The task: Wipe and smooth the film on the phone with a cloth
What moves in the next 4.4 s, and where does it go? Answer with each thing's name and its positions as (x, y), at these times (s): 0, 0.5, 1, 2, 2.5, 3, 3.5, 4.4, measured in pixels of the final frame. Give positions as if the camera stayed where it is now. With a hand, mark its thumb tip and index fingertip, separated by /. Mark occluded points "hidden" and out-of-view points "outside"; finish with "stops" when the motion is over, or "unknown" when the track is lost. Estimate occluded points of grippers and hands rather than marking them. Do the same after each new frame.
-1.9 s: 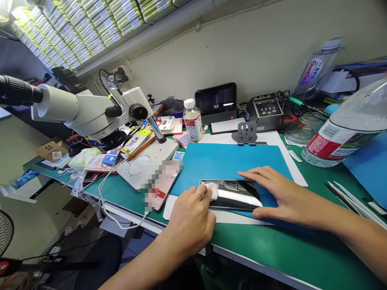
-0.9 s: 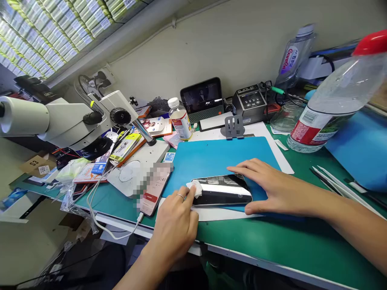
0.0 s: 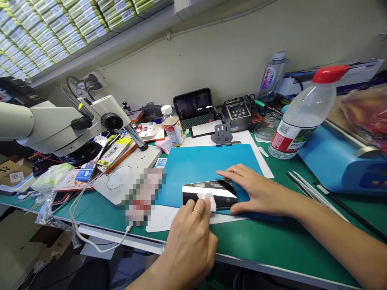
white wiping cloth: (208, 201) (219, 201) (220, 200) (225, 204) (223, 199) (212, 192) (226, 199) (186, 204)
left hand: (206, 219)/(214, 198) (213, 221)/(221, 210) (206, 215)/(222, 204) (205, 219)/(229, 206) (204, 214)/(227, 201) (196, 208)/(216, 194) (206, 214)/(227, 200) (170, 225)/(187, 204)
right hand: (228, 213)/(213, 173) (237, 197)/(215, 171) (247, 184)/(215, 169) (249, 186)/(219, 160) (250, 184)/(220, 156) (248, 184)/(220, 157) (248, 184)/(219, 157) (246, 184)/(213, 165)

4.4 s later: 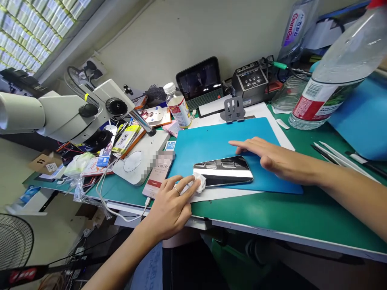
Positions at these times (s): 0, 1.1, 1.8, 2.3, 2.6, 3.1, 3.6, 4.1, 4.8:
white wiping cloth: (199, 182) (199, 171) (247, 169) (204, 165) (204, 166) (190, 157) (193, 150) stops
black-screen smartphone: (223, 171) (223, 171) (223, 171) (230, 171) (226, 172) (229, 164) (230, 163) (232, 165) (223, 164)
left hand: (185, 201)/(200, 182) (195, 189)/(201, 170) (249, 192)/(247, 167) (210, 183)/(205, 163) (209, 182)/(205, 166) (187, 160)/(190, 156) (219, 180)/(206, 150) (223, 184)/(206, 159) (221, 183)/(204, 155)
right hand: (263, 157)/(225, 143) (261, 156)/(226, 144) (264, 155)/(228, 144) (242, 174)/(227, 144) (236, 183)/(222, 149) (242, 173)/(230, 145) (241, 172)/(228, 145) (248, 173)/(231, 147) (222, 181)/(207, 154)

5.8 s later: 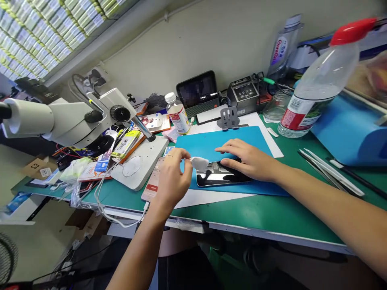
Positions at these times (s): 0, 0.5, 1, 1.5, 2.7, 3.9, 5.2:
white wiping cloth: (199, 164) (217, 170) (204, 169) (233, 166) (242, 168) (197, 158) (197, 161)
black-screen smartphone: (222, 173) (227, 174) (223, 174) (223, 174) (223, 174) (220, 166) (218, 166)
left hand: (185, 158)/(189, 159) (211, 190)/(216, 174) (221, 202)/(213, 172) (257, 204)/(250, 172) (270, 209)/(251, 172) (217, 176)/(202, 157) (228, 186)/(208, 160)
right hand: (221, 160)/(214, 152) (221, 158)/(212, 154) (231, 150)/(215, 148) (243, 140)/(218, 141) (238, 140)/(225, 148) (225, 176)/(219, 157) (229, 147)/(221, 147)

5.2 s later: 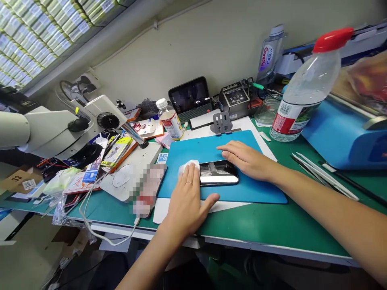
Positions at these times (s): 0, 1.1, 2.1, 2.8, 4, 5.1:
white wiping cloth: (190, 168) (224, 165) (224, 167) (233, 175) (193, 184) (196, 179)
left hand: (222, 194)/(201, 167) (275, 208)/(236, 165) (255, 186)/(234, 166) (258, 194)/(236, 168) (217, 201)/(201, 176) (219, 197)/(202, 174)
right hand: (221, 153)/(214, 152) (228, 145)/(214, 147) (230, 145)/(215, 147) (231, 146)/(214, 149) (228, 146)/(214, 149) (226, 147)/(214, 150)

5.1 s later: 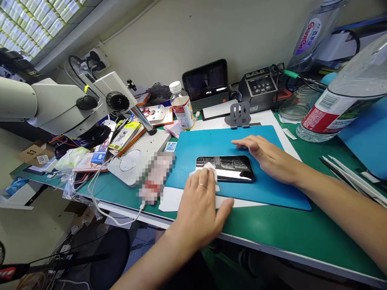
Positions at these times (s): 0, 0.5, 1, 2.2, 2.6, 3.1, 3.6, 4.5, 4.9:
white wiping cloth: (207, 172) (206, 166) (216, 167) (234, 179) (238, 184) (259, 180) (246, 175) (208, 167) (196, 166)
left hand: (233, 195)/(215, 168) (226, 193)/(209, 169) (244, 193)/(222, 167) (228, 188)/(237, 175) (228, 195)/(241, 177) (281, 215)/(257, 173) (264, 199)/(247, 168) (217, 184)/(208, 161) (195, 171)/(199, 164)
right hand: (250, 142)/(230, 144) (252, 141)/(229, 144) (253, 142)/(229, 144) (254, 145)/(227, 146) (256, 143)/(229, 144) (256, 141)/(229, 144) (258, 140)/(230, 144) (223, 187)/(221, 158) (222, 182)/(221, 160)

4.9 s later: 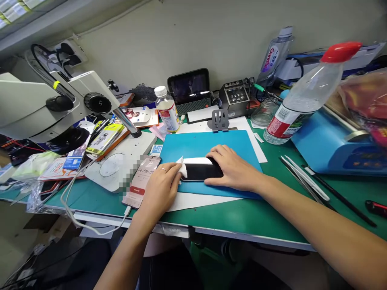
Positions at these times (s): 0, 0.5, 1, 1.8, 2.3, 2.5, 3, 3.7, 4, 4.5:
black-screen smartphone: (201, 169) (206, 163) (209, 159) (194, 167) (193, 168) (192, 169) (194, 171) (195, 173) (192, 173) (187, 171)
left hand: (180, 173)/(184, 166) (183, 172)/(185, 151) (207, 172)/(193, 139) (204, 181)/(189, 150) (203, 189)/(189, 151) (202, 197)/(188, 153) (203, 196)/(189, 155) (203, 197)/(190, 155) (202, 197)/(189, 154) (204, 195)/(190, 154)
right hand: (204, 182)/(203, 161) (208, 175)/(207, 150) (210, 173)/(211, 148) (183, 192)/(181, 153) (182, 188)/(183, 155) (181, 190)/(184, 158) (184, 191)/(187, 160) (183, 193)/(187, 158) (183, 191)/(187, 156) (187, 191)/(192, 154)

